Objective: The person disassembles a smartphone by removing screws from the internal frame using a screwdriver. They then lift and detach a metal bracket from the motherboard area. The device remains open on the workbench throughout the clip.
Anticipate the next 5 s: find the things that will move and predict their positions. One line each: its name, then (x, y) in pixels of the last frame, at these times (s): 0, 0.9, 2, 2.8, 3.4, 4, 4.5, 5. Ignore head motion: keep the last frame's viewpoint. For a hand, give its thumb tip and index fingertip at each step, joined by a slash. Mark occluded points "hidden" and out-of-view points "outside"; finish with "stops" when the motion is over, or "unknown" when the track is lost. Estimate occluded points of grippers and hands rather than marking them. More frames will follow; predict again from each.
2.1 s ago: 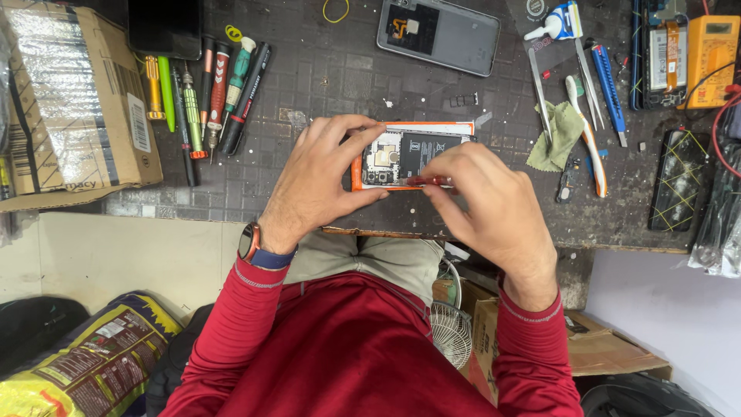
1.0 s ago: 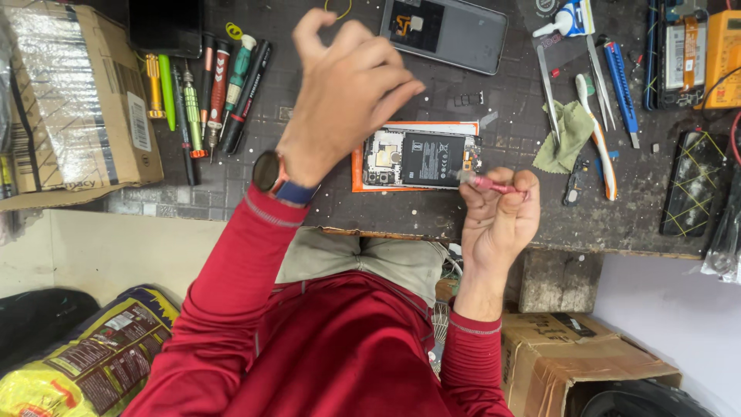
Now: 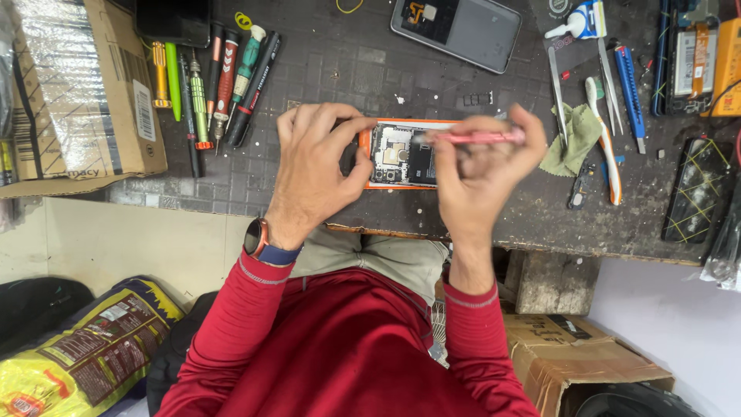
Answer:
opened smartphone with exposed battery: (421, 158) (427, 152) (392, 155) (392, 152) (418, 151) stops
pink precision screwdriver: (472, 137) (428, 112) (396, 115) (394, 109) (416, 104) (497, 136) (494, 150) (489, 147)
left hand: (362, 157)/(369, 124) (351, 147)/(368, 121) (349, 147)/(369, 118) (348, 146)/(367, 117) (351, 140)/(363, 114) (393, 153)/(371, 108) (393, 140)/(381, 115) (383, 130)/(380, 115)
right hand: (444, 141)/(511, 117) (407, 120)/(455, 79) (395, 114)/(399, 91) (396, 115)/(399, 93) (424, 106)/(423, 81) (511, 136)/(534, 126) (504, 152)/(531, 144) (499, 148)/(524, 139)

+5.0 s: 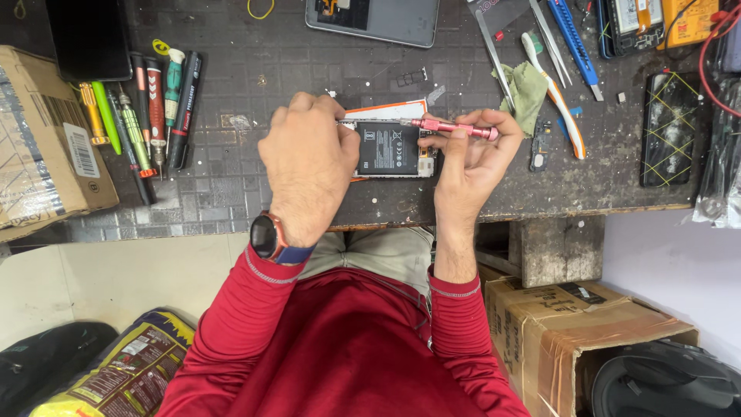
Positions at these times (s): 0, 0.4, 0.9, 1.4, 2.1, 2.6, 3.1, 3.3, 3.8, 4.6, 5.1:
opened smartphone with exposed battery: (380, 148) (379, 147) (385, 150) (381, 149) (360, 168) (385, 200) (382, 204) (376, 202) (376, 201) (384, 208) (379, 216)
pink precision screwdriver: (452, 126) (451, 126) (479, 161) hidden hidden hidden hidden hidden hidden hidden (507, 103)
black and metal motherboard bracket: hidden hidden hidden (349, 142) (338, 122) (382, 149) (372, 153) (366, 152) (365, 149) (368, 146) (408, 74)
flat orange and white box: (382, 111) (382, 111) (382, 111) (364, 126) (340, 140) stops
left hand: (342, 129)/(337, 115) (355, 130)/(339, 116) (333, 126)/(331, 114) (314, 143)/(301, 106) (306, 147)/(380, 118) (338, 167)/(413, 170) (355, 176)/(408, 184) (350, 179)/(402, 177) (357, 186)/(404, 174) (379, 190)/(412, 179) (374, 198)/(411, 189)
right hand: (461, 126)/(485, 112) (462, 124)/(488, 108) (494, 129)/(508, 107) (385, 183)/(404, 120) (375, 214)/(409, 154) (411, 173)/(412, 111) (411, 182)/(410, 126) (408, 184)/(404, 122) (410, 182)/(403, 124) (444, 142)/(435, 127) (475, 76)/(471, 73)

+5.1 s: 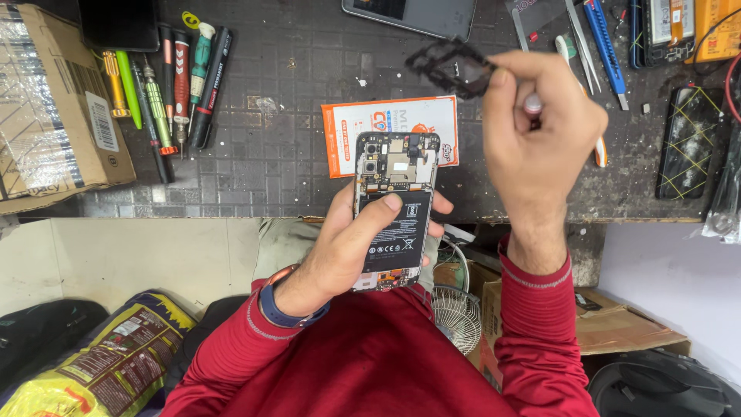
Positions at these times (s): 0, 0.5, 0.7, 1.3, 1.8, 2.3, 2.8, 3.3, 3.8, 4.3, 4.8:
opened smartphone with exposed battery: (394, 211) (382, 219) (379, 220) (340, 200) (346, 197) (351, 193) (350, 193) (374, 214) (392, 225) (390, 212) (382, 209)
pink precision screwdriver: (533, 105) (492, 19) (482, 52) (449, 152) (421, 239) (429, 242) (437, 246) (559, 83) (532, 81) (495, 80) (512, 82)
black and metal motherboard bracket: (452, 67) (436, 15) (435, 10) (431, 15) (431, 15) (431, 15) (431, 15) (431, 15) (431, 15) (431, 15) hidden
flat orange and white box: (389, 123) (389, 123) (389, 123) (389, 146) stops
left hand: (392, 192)/(427, 186) (381, 202)/(411, 187) (376, 205)/(407, 187) (330, 183)/(363, 157) (333, 191)/(368, 155) (348, 192)/(358, 155) (340, 183)/(376, 140) (308, 199)/(404, 159) (330, 201)/(421, 163) (350, 170)/(430, 168) (350, 165)/(423, 161)
right hand: (502, 76)/(498, 73) outside/(472, 13) outside/(492, 0) (430, 129)/(468, 108) (396, 233)/(396, 225) (421, 236)/(402, 244) (442, 247)/(430, 213) (576, 87)/(578, 84) (536, 90)/(544, 84) (495, 105)/(514, 95) (500, 100)/(520, 100)

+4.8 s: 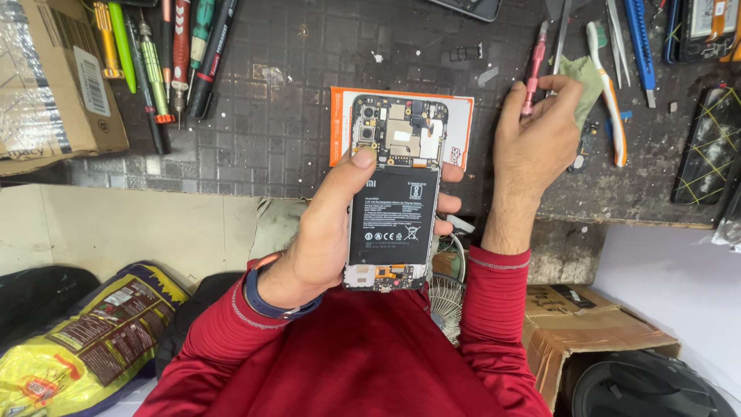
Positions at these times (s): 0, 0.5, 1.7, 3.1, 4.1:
opened smartphone with exposed battery: (394, 193) (393, 192) (390, 187) (412, 211) (408, 211)
left hand: (364, 144)/(440, 145) (368, 148)/(435, 142) (373, 153)/(411, 120) (353, 175)/(435, 148) (367, 165)/(434, 169)
right hand: (519, 86)/(540, 87) (520, 88)/(547, 89) (533, 92)/(542, 96) (543, 93)/(545, 98) (414, 203)/(422, 188)

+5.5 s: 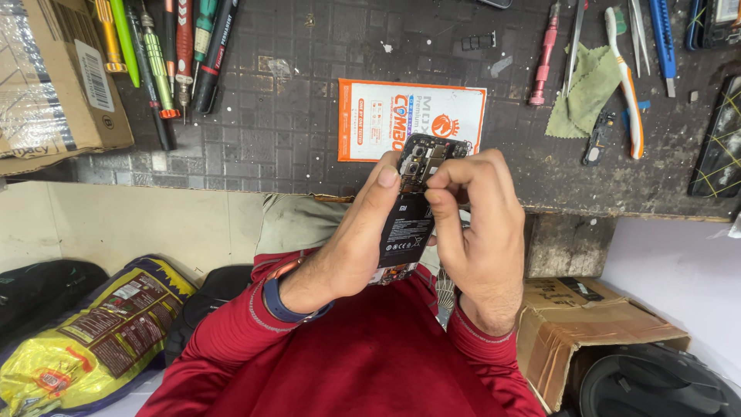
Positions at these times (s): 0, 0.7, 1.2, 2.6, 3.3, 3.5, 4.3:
opened smartphone with exposed battery: (413, 208) (413, 212) (412, 208) (381, 207) (383, 219) (379, 213) (416, 156)
left hand: (384, 169)/(434, 173) (391, 175)/(438, 172) (384, 168)/(434, 169) (364, 165)/(402, 158) (374, 173)/(405, 163) (367, 166)/(403, 162) (390, 199)/(401, 168)
right hand: (433, 184)/(441, 179) (429, 192)/(438, 184) (435, 191)/(447, 187) (411, 196)/(412, 184) (415, 201)/(412, 192) (413, 192)/(413, 181) (466, 190)/(455, 175)

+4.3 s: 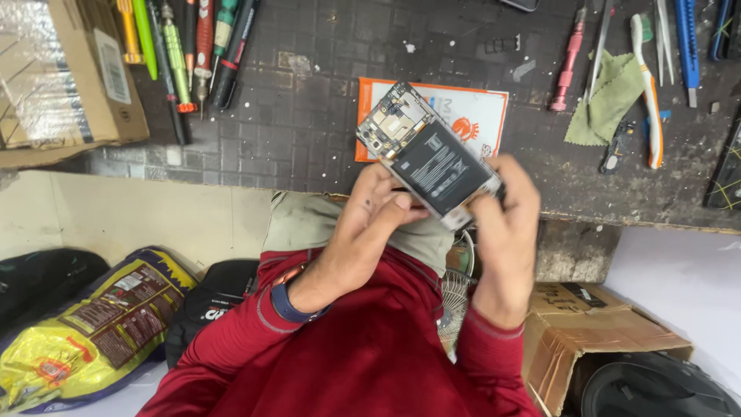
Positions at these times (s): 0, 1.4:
opened smartphone with exposed battery: (427, 156) (424, 100)
left hand: (401, 199)/(411, 168) (387, 207)/(402, 206)
right hand: (476, 191)/(466, 176) (561, 71)/(570, 69)

